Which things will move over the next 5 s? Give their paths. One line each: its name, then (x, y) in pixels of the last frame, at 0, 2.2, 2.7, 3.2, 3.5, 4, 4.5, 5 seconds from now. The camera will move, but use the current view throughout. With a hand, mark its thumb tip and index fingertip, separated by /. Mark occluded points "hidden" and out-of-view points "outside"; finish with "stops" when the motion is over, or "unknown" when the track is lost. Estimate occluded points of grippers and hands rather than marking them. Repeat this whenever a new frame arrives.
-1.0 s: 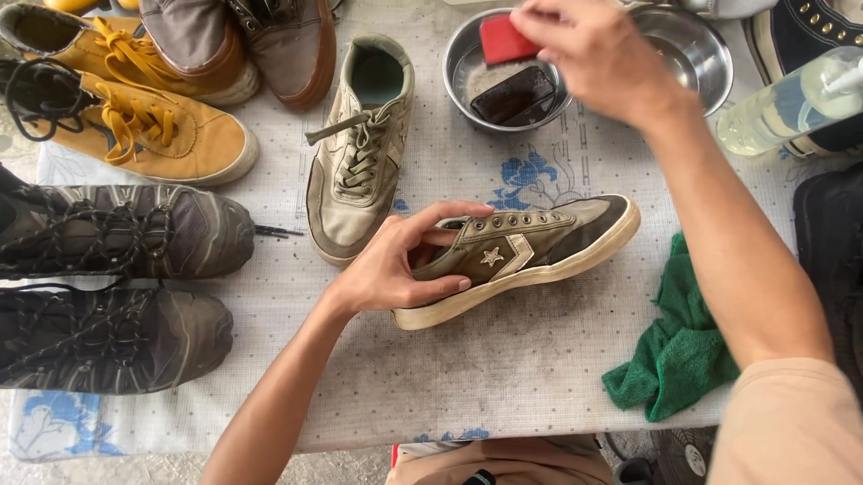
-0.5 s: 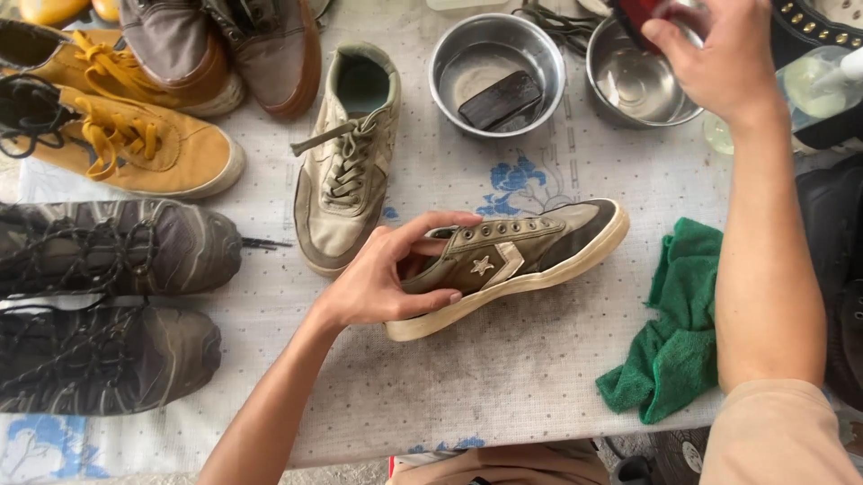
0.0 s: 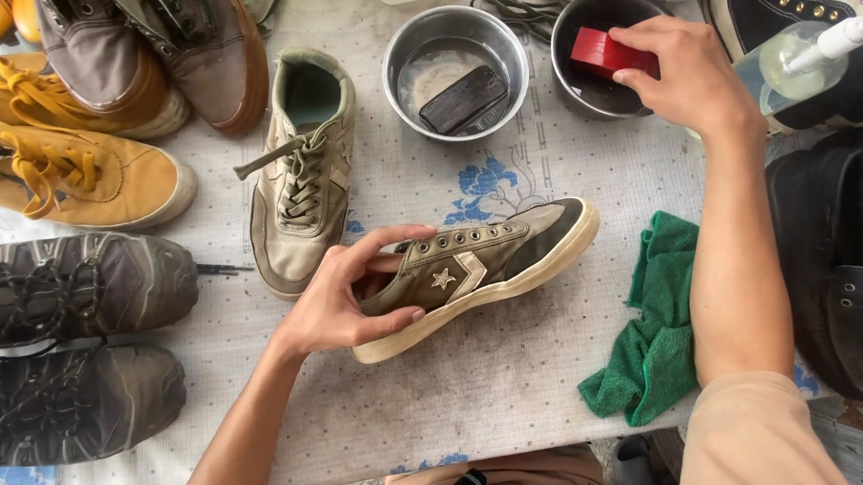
olive sneaker without laces: (469, 273) (483, 283) (484, 286) (494, 295) (495, 296) (501, 300) stops
red scrub brush: (611, 55) (666, 13) (655, 14) (651, 22) (631, 34) (638, 41) (639, 28) (636, 54)
left hand: (424, 310)/(436, 235) (434, 322)/(444, 248) (436, 326)/(448, 248) (444, 345)/(461, 268) (444, 338)/(461, 272) (452, 329)/(469, 275) stops
right hand: (622, 75)/(615, 27) (667, 33)/outside (670, 29)/outside (673, 43)/outside (656, 53)/outside (664, 62)/outside (667, 49)/(643, 11) (666, 59)/(638, 12)

